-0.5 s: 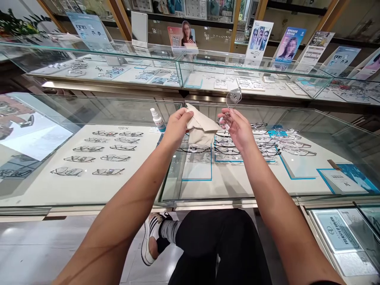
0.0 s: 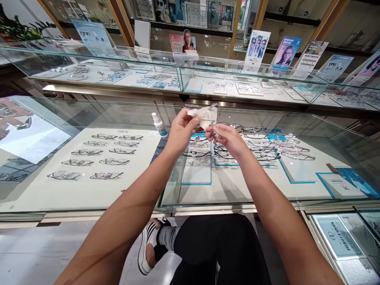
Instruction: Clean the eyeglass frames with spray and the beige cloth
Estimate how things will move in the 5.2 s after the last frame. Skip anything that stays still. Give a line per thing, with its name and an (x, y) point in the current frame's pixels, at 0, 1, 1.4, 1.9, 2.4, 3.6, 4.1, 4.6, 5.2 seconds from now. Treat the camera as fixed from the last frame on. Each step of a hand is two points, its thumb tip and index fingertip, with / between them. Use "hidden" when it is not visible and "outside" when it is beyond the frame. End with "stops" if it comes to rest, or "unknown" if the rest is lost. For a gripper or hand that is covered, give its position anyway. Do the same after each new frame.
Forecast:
beige cleaning cloth: (204, 117) (213, 122) (212, 124) (210, 123) (209, 120) (209, 118) (207, 124) (208, 123) (209, 120)
left hand: (201, 117)/(195, 119) (208, 123)/(204, 122) (210, 125)/(210, 128) (200, 115)/(205, 128) (206, 119)/(204, 121) (203, 117)/(208, 116) (212, 128)/(209, 126) (205, 118)/(208, 127) (199, 113)/(209, 120)
right hand: (213, 127)/(207, 131) (206, 135)/(203, 140) (205, 136)/(201, 138) (204, 136)/(200, 140) (204, 135)/(200, 136) (211, 130)/(208, 133) (205, 138)/(203, 139) (206, 136)/(206, 138) (206, 133)/(205, 136)

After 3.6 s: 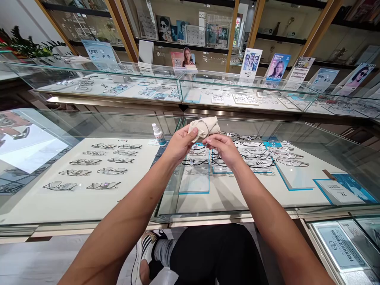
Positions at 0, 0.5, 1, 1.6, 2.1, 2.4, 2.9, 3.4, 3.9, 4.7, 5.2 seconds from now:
thin metal-framed eyeglasses: (204, 133) (204, 137) (202, 138) (203, 135) (216, 128) (214, 129) (211, 131) stops
beige cleaning cloth: (205, 128) (203, 134) (203, 133) (204, 130) (209, 145) (208, 148) (209, 147) (206, 144) (210, 146) stops
left hand: (199, 128)/(204, 126) (207, 138)/(205, 135) (200, 129)/(204, 136) (195, 124)/(205, 130) (207, 134)/(211, 141) (211, 137)/(212, 147) (215, 143)/(214, 145) (216, 144)/(217, 137) (214, 143)/(217, 141) (214, 140)/(212, 149) (215, 145)/(215, 146)
right hand: (207, 140)/(204, 142) (201, 147)/(200, 148) (203, 145)/(202, 147) (202, 143)/(201, 145) (218, 130)/(214, 132) (214, 132)/(211, 134) (211, 134)/(208, 136) (209, 135)/(207, 137) (213, 133)/(210, 134) (211, 135)/(208, 137) (212, 135)/(208, 137)

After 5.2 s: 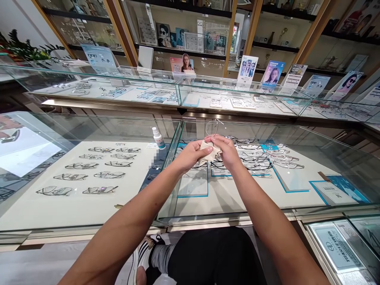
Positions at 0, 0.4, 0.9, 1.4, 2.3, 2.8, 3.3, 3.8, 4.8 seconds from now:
thin metal-framed eyeglasses: (211, 135) (212, 135) (211, 134) (232, 125) (219, 111) (214, 100) (221, 104) (204, 90) (208, 79)
beige cleaning cloth: (209, 151) (208, 150) (206, 147) (205, 155) (215, 187) stops
left hand: (215, 149)/(214, 149) (212, 142)/(213, 145) (213, 143)/(214, 144) (209, 146)/(208, 146) (204, 146)/(193, 156) (188, 131)/(183, 123) (213, 125)/(210, 102) (193, 95)/(187, 76) (193, 88)/(182, 68)
right hand: (211, 138)/(207, 141) (211, 138)/(208, 141) (210, 138)/(207, 141) (231, 127)/(228, 129) (224, 114)/(220, 122) (227, 98)/(227, 109) (226, 108)/(229, 120) (221, 102)/(227, 81) (229, 90)/(234, 73)

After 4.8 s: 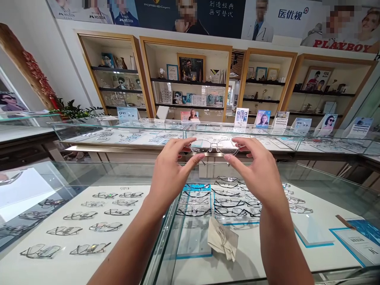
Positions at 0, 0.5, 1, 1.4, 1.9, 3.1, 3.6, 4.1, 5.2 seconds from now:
thin metal-framed eyeglasses: (214, 146) (214, 146) (215, 146) (214, 146) (213, 147) (210, 144) (215, 151) (210, 154) (208, 154)
left hand: (204, 153)/(197, 140) (204, 153)/(197, 140) (205, 154)/(197, 141) (205, 154)/(197, 141) (205, 153)/(195, 139) (206, 154)/(192, 136) (210, 158)/(204, 141) (210, 163)/(205, 142) (197, 149)/(194, 148)
right hand: (228, 154)/(230, 141) (229, 153)/(231, 141) (229, 153)/(231, 139) (229, 154)/(230, 140) (228, 153)/(229, 140) (237, 141)/(230, 139) (222, 150)/(220, 147) (216, 156)/(217, 160) (216, 156)/(216, 160)

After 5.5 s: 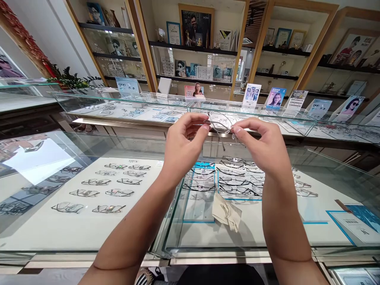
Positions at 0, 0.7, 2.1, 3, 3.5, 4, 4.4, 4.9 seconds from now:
thin metal-framed eyeglasses: (221, 125) (221, 125) (217, 126) (206, 153) (206, 155) (206, 156) stops
display case drawer with gold trim: (235, 259) (235, 259) (235, 259) (235, 259) (235, 259) (235, 259) (235, 259) (245, 259)
left hand: (211, 125)/(209, 120) (211, 127)/(206, 131) (225, 133)/(223, 139) (202, 152)/(203, 153) unknown
right hand: (234, 127)/(232, 133) (234, 128)/(233, 135) (224, 131)/(219, 135) (230, 127)/(237, 147) (228, 124)/(230, 152) (238, 140)/(252, 170) (299, 219)/(309, 238) (293, 259)/(295, 267)

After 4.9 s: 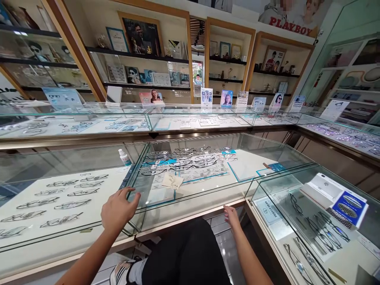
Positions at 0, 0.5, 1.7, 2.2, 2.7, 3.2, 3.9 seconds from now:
display case drawer with gold trim: (193, 215) (193, 218) (195, 233) (192, 251) stops
thin light-framed eyeglasses: (228, 151) (228, 151) (228, 151) (228, 151) (228, 151) (224, 151) (215, 160)
right hand: (223, 204)/(227, 209) (216, 206)/(220, 212) (223, 223)/(227, 230) (232, 220)/(233, 225) (223, 144)/(223, 144) (224, 152)/(223, 152) (218, 162)/(217, 162)

